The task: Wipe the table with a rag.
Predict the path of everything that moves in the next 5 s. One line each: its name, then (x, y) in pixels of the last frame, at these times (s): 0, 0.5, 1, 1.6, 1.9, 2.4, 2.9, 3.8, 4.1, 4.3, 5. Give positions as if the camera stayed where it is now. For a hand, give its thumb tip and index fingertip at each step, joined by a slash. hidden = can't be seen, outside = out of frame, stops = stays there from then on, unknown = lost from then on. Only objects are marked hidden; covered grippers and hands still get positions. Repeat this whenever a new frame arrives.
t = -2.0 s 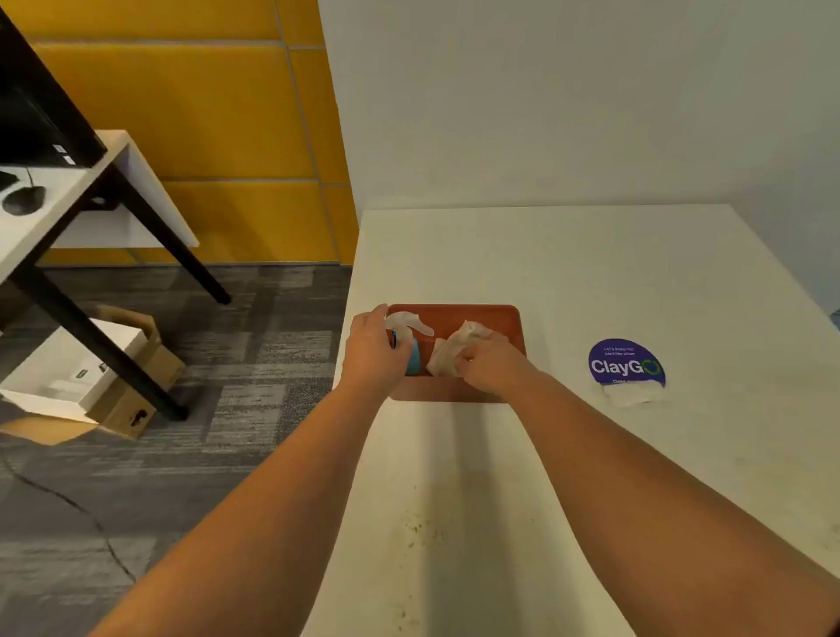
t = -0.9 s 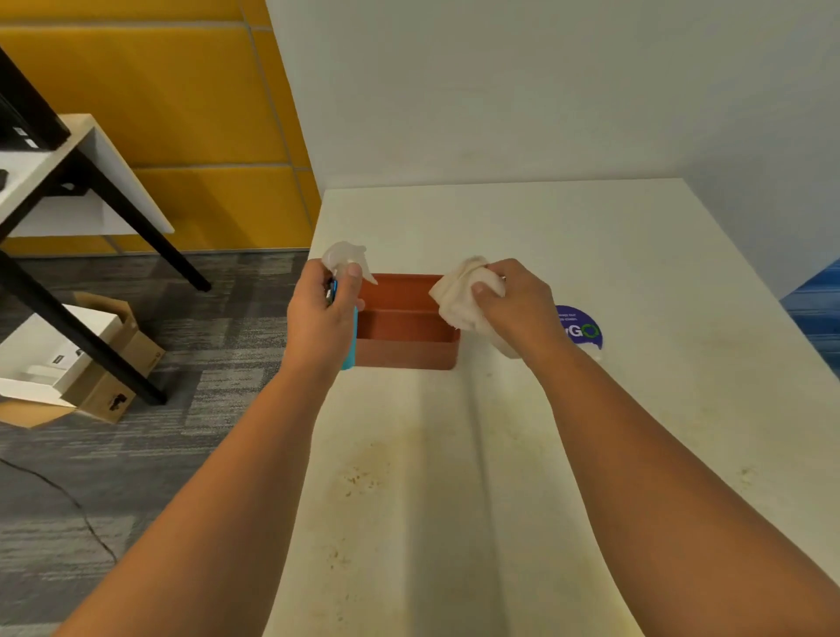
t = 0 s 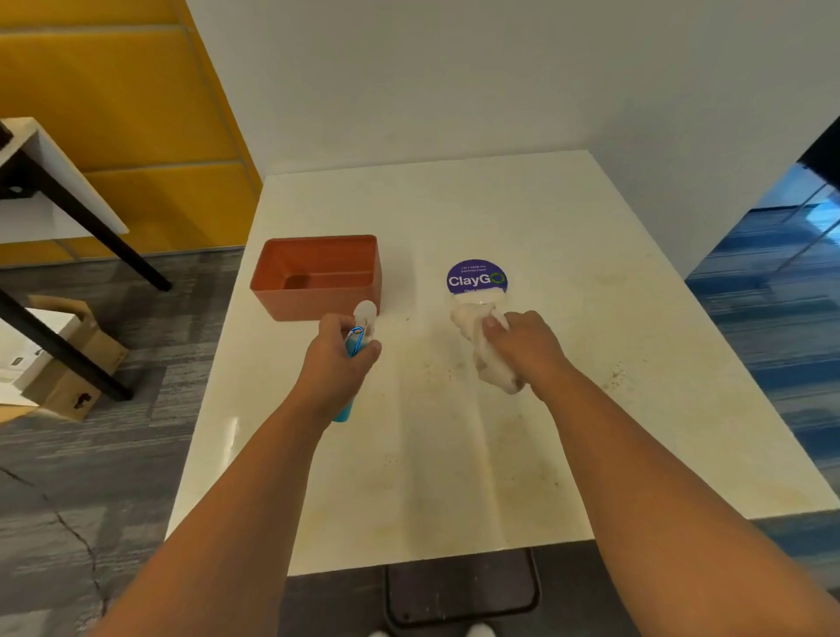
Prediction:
blue spray bottle with white trigger: (353, 352) (345, 353) (399, 344) (454, 364) (416, 349) (386, 346) (346, 322) (324, 302) (311, 322) (300, 333) (273, 344)
white rag: (484, 341) (468, 348) (517, 339) (576, 350) (557, 351) (509, 325) (462, 313) (429, 291) (405, 289) (382, 292) (364, 366)
left hand: (377, 337)/(358, 324) (367, 336)/(354, 318) (426, 328)/(401, 317) (477, 349)/(461, 353) (437, 331)/(412, 326) (405, 336)/(387, 330) (358, 322)/(350, 316) (337, 301)/(327, 294) (328, 311)/(317, 305) (316, 320)/(305, 316) (292, 332)/(283, 335)
right hand: (492, 314)/(494, 340) (479, 321)/(470, 314) (515, 327)/(532, 329) (569, 330)/(585, 351) (573, 339)/(557, 343) (528, 323)/(514, 322) (464, 306)/(468, 312) (436, 282)/(437, 274) (410, 299)/(415, 280) (396, 306)/(388, 281) (381, 368)/(357, 357)

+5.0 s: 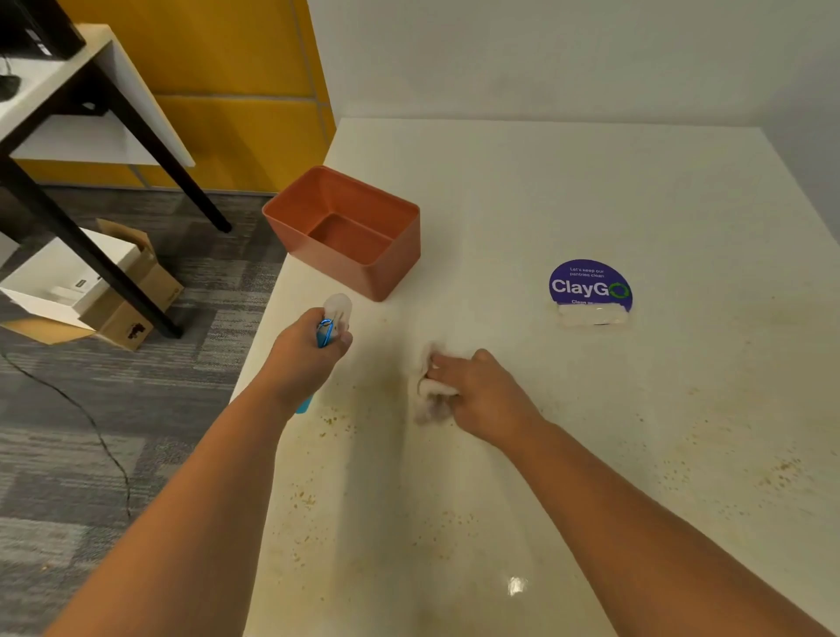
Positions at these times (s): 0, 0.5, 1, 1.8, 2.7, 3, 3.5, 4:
blue spray bottle with white trigger: (324, 339) (293, 365) (267, 387) (228, 390) (197, 402) (182, 414) (198, 442) (246, 452)
white rag: (432, 385) (411, 398) (388, 395) (342, 350) (316, 331) (281, 345) (338, 380) (415, 371)
left hand: (349, 328)/(338, 328) (318, 352)/(301, 342) (293, 376)/(279, 365) (248, 379)/(233, 362) (216, 394)/(200, 390) (204, 405)/(198, 400) (220, 433)/(210, 418) (267, 444)/(257, 439)
right hand: (454, 391)/(424, 371) (429, 401)/(402, 383) (396, 396)/(378, 382) (338, 358)/(336, 332) (320, 342)/(308, 314) (286, 362)/(264, 338) (354, 383)/(334, 388) (434, 381)/(409, 367)

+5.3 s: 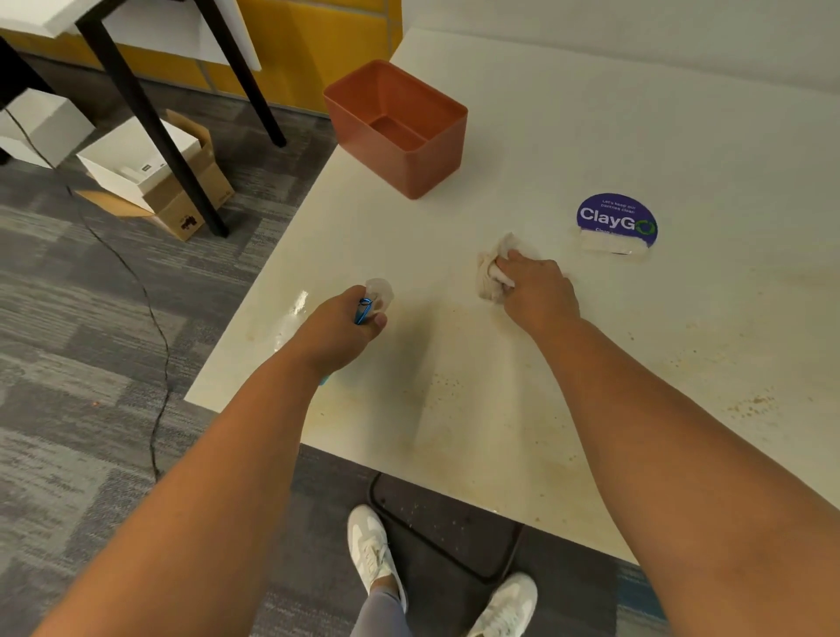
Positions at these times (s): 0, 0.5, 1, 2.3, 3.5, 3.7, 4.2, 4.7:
blue spray bottle with white trigger: (364, 311) (331, 327) (268, 323) (190, 354) (155, 364) (148, 372) (140, 405) (136, 438)
white rag: (499, 269) (493, 279) (399, 307) (321, 295) (272, 317) (289, 273) (262, 311) (254, 343)
left hand: (381, 312)/(370, 309) (349, 323)/(336, 327) (289, 318)/(280, 324) (212, 347)/(202, 351) (175, 358)/(166, 365) (170, 364)/(165, 367) (163, 394)/(155, 396) (163, 423)/(149, 440)
right hand: (507, 283)/(500, 268) (497, 296)/(488, 282) (418, 310)/(397, 316) (330, 315)/(311, 293) (279, 338)/(258, 317) (292, 287)/(280, 263) (267, 330)/(246, 307) (257, 361)/(235, 335)

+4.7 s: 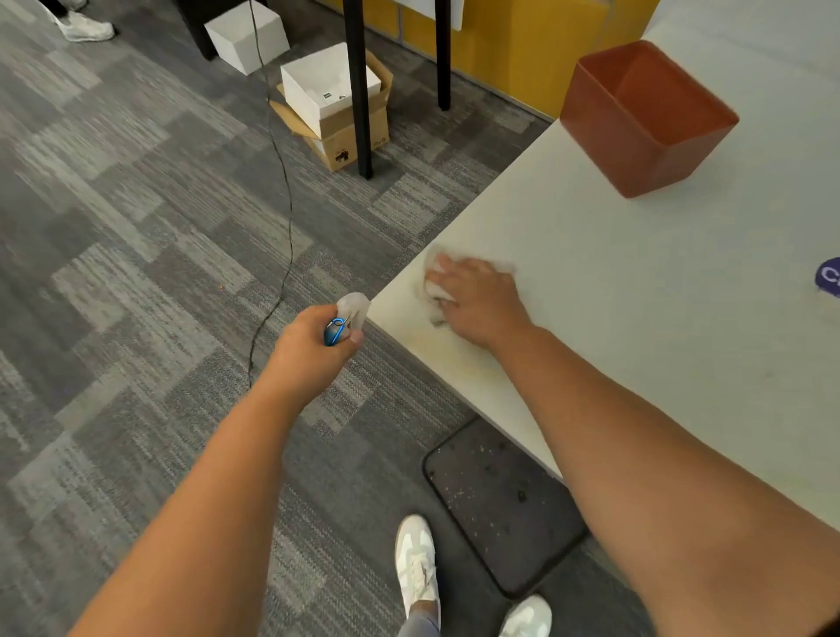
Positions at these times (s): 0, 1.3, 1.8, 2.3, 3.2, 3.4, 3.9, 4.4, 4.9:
blue spray bottle with white trigger: (337, 330) (332, 367) (366, 379) (377, 394) (341, 376) (334, 377) (295, 379) (277, 379) (292, 389)
white rag: (440, 284) (434, 316) (474, 362) (492, 393) (523, 362) (462, 374) (375, 308) (371, 303) (376, 319)
left hand: (359, 326)/(348, 336) (355, 364)/(348, 363) (385, 378)/(379, 374) (397, 393)/(390, 375) (357, 369)/(346, 364) (349, 368)/(340, 363) (313, 372)/(309, 360) (298, 370)/(296, 361) (308, 383)/(303, 357)
right hand: (438, 302)/(424, 270) (439, 338)/(417, 314) (483, 383)/(453, 354) (507, 407)/(473, 385) (535, 371)/(508, 338) (463, 395)/(451, 354) (378, 340)/(372, 307) (381, 342)/(370, 304) (397, 353)/(381, 317)

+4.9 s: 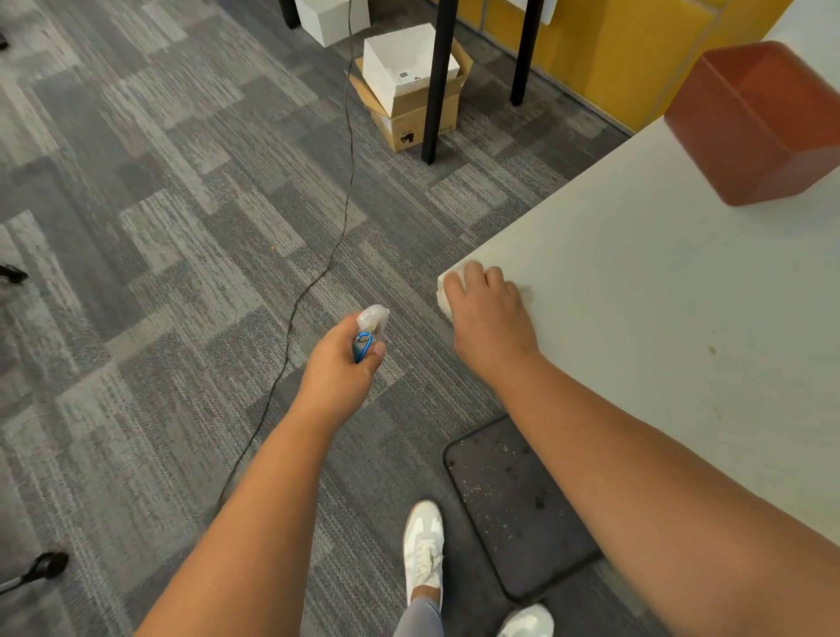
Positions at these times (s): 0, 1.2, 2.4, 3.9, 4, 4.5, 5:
blue spray bottle with white trigger: (365, 341) (499, 416) (621, 355) outside outside outside (817, 352)
white rag: (453, 288) (606, 391) (820, 404) outside outside outside outside
left hand: (382, 338)/(379, 312) (526, 418)/(516, 377) (644, 361)/(646, 326) outside outside outside (829, 365)/outside
right hand: (468, 326)/(459, 287) (606, 414)/(597, 377) (826, 437)/(820, 394) outside outside outside outside

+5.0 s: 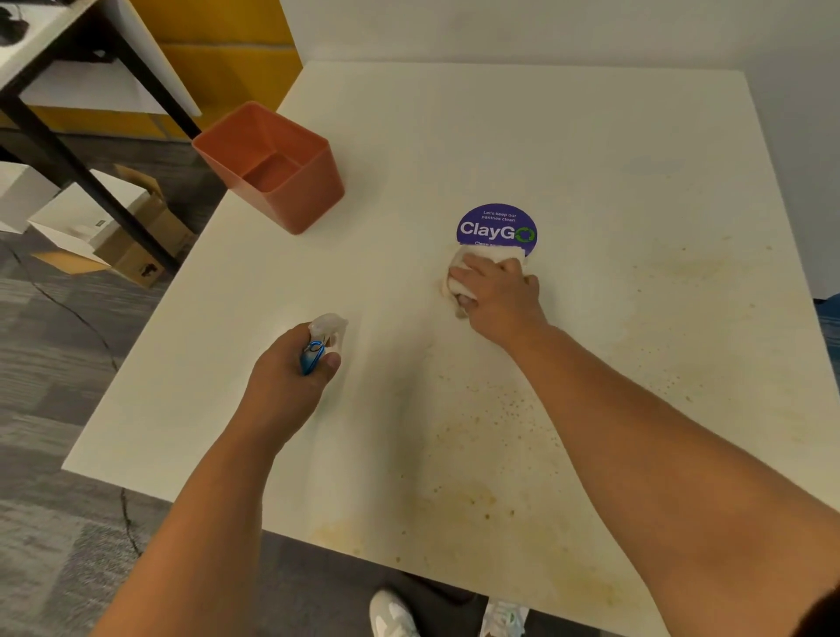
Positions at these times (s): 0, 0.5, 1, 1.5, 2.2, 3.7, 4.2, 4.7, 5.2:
blue spray bottle with white trigger: (315, 352) (292, 363) (266, 371) (230, 395) (200, 420) (150, 478) (193, 513) (236, 542) (215, 547)
white rag: (458, 281) (455, 283) (427, 312) (410, 323) (366, 333) (337, 404) (381, 476) (393, 482) (382, 510)
left hand: (330, 355)/(339, 323) (309, 364)/(316, 336) (284, 373)/(294, 340) (249, 392)/(253, 360) (219, 417)/(223, 388) (187, 467)/(183, 447) (231, 493)/(231, 485) (269, 526)/(275, 513) (242, 541)/(257, 514)
right hand: (463, 297)/(454, 267) (460, 302)/(449, 272) (422, 327)/(414, 302) (405, 331)/(395, 312) (378, 359)/(353, 337) (350, 409)/(321, 401) (381, 484)/(359, 473) (407, 505)/(377, 491) (395, 531)/(366, 519)

